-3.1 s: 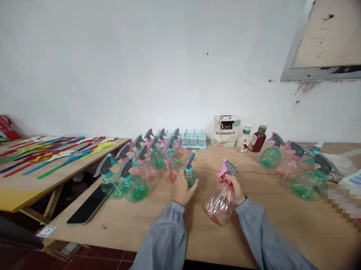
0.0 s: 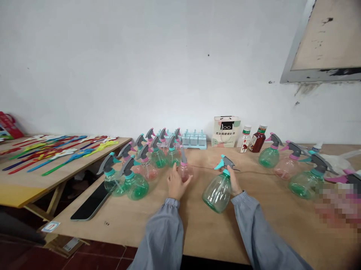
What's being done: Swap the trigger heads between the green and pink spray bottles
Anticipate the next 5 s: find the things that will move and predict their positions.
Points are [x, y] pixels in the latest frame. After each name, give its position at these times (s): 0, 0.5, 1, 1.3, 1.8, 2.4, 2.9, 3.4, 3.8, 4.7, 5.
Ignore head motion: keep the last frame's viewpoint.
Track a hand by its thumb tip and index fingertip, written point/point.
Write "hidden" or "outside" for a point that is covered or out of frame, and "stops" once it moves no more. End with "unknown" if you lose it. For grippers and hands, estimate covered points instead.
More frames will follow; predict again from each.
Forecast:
green spray bottle with teal trigger: [218, 189] [220, 195] [217, 201] [217, 200] [218, 199] [241, 173] [252, 161] [255, 155] stops
pink spray bottle with pink trigger: [184, 169] [191, 171] [191, 172] [191, 171] [190, 171] [190, 171] [190, 170] [191, 171] [205, 177] [216, 194] [217, 198]
green spray bottle with teal trigger: [174, 154] [174, 154] [174, 154] [174, 154] [174, 154] [174, 154] [174, 154] [174, 154] [174, 154] [185, 167] [186, 170]
left hand: [190, 175]/[174, 163] [196, 180]/[183, 164] [196, 180]/[183, 165] [196, 180]/[184, 165] [196, 179]/[184, 165] [196, 180]/[184, 165] [196, 179]/[184, 165] [196, 180]/[185, 165] [207, 187]/[200, 169] [190, 172]/[178, 163] [193, 177]/[182, 166]

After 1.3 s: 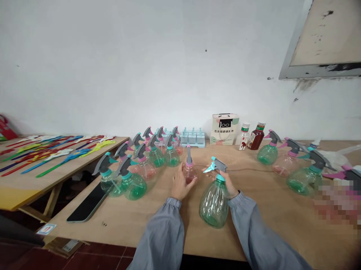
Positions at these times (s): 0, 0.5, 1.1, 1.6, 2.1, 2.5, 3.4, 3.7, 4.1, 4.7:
green spray bottle with teal trigger: [215, 200] [216, 198] [240, 171] [250, 158] [254, 152] stops
pink spray bottle with pink trigger: [189, 170] [189, 169] [188, 169] [189, 169] [189, 169] [204, 175] [215, 193] [215, 196] [212, 196] [209, 194]
green spray bottle with teal trigger: [172, 154] [172, 154] [172, 154] [172, 154] [172, 154] [172, 154] [183, 166] [185, 168] stops
left hand: [194, 178]/[182, 163] [195, 178]/[182, 163] [194, 178]/[182, 163] [194, 178]/[182, 163] [195, 178]/[183, 164] [205, 185]/[198, 167] [188, 170]/[176, 161] [191, 175]/[180, 165] stops
right hand: [219, 169]/[209, 169] [219, 170]/[210, 169] [240, 160]/[242, 156] [240, 161]/[259, 158] [247, 155]/[265, 154] [220, 168]/[224, 157] [216, 169]/[206, 168] [216, 166]/[207, 172] [215, 168]/[208, 170] [214, 170]/[211, 173]

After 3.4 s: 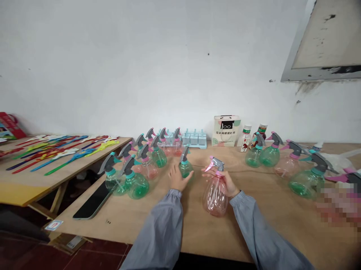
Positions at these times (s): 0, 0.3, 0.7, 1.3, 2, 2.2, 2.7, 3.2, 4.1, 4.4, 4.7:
pink spray bottle with pink trigger: [216, 193] [217, 196] [214, 195] [210, 194] [208, 193] [209, 190] [252, 180] [269, 175] [269, 167] stops
green spray bottle with teal trigger: [185, 166] [187, 169] [188, 169] [189, 170] [189, 170] [189, 170] [189, 170] [189, 169] [191, 171] [203, 179] [212, 184]
left hand: [190, 170]/[178, 161] [193, 175]/[182, 165] [193, 176]/[183, 165] [193, 176]/[183, 164] [193, 176]/[184, 164] [193, 175]/[183, 164] [193, 175]/[183, 164] [193, 175]/[184, 164] [195, 177]/[187, 164] [207, 187]/[200, 171] [191, 165]/[188, 158]
right hand: [217, 170]/[207, 169] [218, 167]/[209, 172] [216, 169]/[209, 170] [215, 171]/[212, 173] [214, 170]/[211, 171] [216, 167]/[212, 170] [256, 160]/[263, 162] [253, 175]/[279, 168] unknown

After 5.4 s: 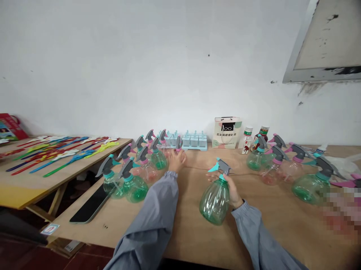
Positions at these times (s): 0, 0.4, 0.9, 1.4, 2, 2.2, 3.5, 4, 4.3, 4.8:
green spray bottle with teal trigger: [216, 198] [219, 202] [216, 202] [214, 206] [214, 205] [213, 206] [268, 191] [292, 190] stops
pink spray bottle with pink trigger: [179, 152] [184, 170] [183, 171] [182, 171] [183, 171] [183, 171] [182, 171] [182, 171] [182, 171] [196, 178]
left hand: [184, 158]/[184, 151] [191, 178]/[190, 168] [190, 180]/[190, 171] [190, 179]/[189, 170] [190, 179]/[189, 170] [190, 180]/[189, 170] [190, 179]/[189, 170] [189, 180]/[189, 170] [189, 180]/[189, 170] [202, 190]/[203, 175]
right hand: [222, 173]/[212, 169] [224, 173]/[211, 167] [219, 171]/[211, 171] [216, 174]/[207, 174] [217, 173]/[210, 174] [216, 175]/[209, 174] [277, 177]/[280, 176] [297, 174]/[311, 175] [293, 171]/[316, 170] [234, 177]/[238, 168]

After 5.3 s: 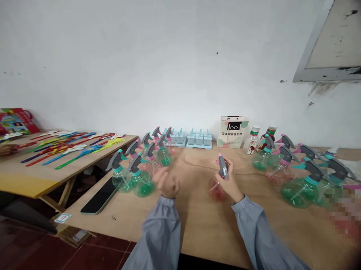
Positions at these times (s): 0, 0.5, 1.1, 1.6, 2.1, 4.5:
pink spray bottle with pink trigger: [219, 184] [221, 188] [219, 200] [222, 204] [222, 204] [323, 215]
green spray bottle with teal trigger: [142, 181] [156, 179] [190, 170] [191, 170] [191, 171] [199, 174]
left hand: [175, 175]/[165, 166] [159, 174]/[147, 171] [194, 168]/[186, 163] [197, 174]/[186, 164] [198, 175]/[187, 164] [202, 179]/[195, 167]
right hand: [214, 172]/[222, 159] [220, 173]/[218, 167] [218, 177]/[212, 173] [218, 181]/[211, 176] [219, 181]/[213, 178] unknown

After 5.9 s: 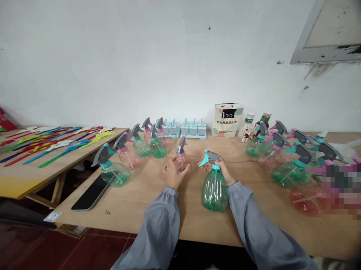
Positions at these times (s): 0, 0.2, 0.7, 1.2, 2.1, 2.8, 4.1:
green spray bottle with teal trigger: [214, 187] [212, 186] [211, 188] [206, 187] [211, 174] [239, 160] [240, 144]
left hand: [187, 165]/[176, 158] [188, 166]/[177, 158] [188, 166]/[177, 157] [188, 166]/[177, 157] [187, 166]/[177, 157] [188, 166]/[178, 157] [193, 168]/[183, 158]
right hand: [214, 162]/[202, 159] [215, 162]/[206, 157] [212, 164]/[205, 161] [210, 165]/[202, 161] [219, 155]/[215, 154] [239, 149]/[241, 146] [231, 149]/[243, 147]

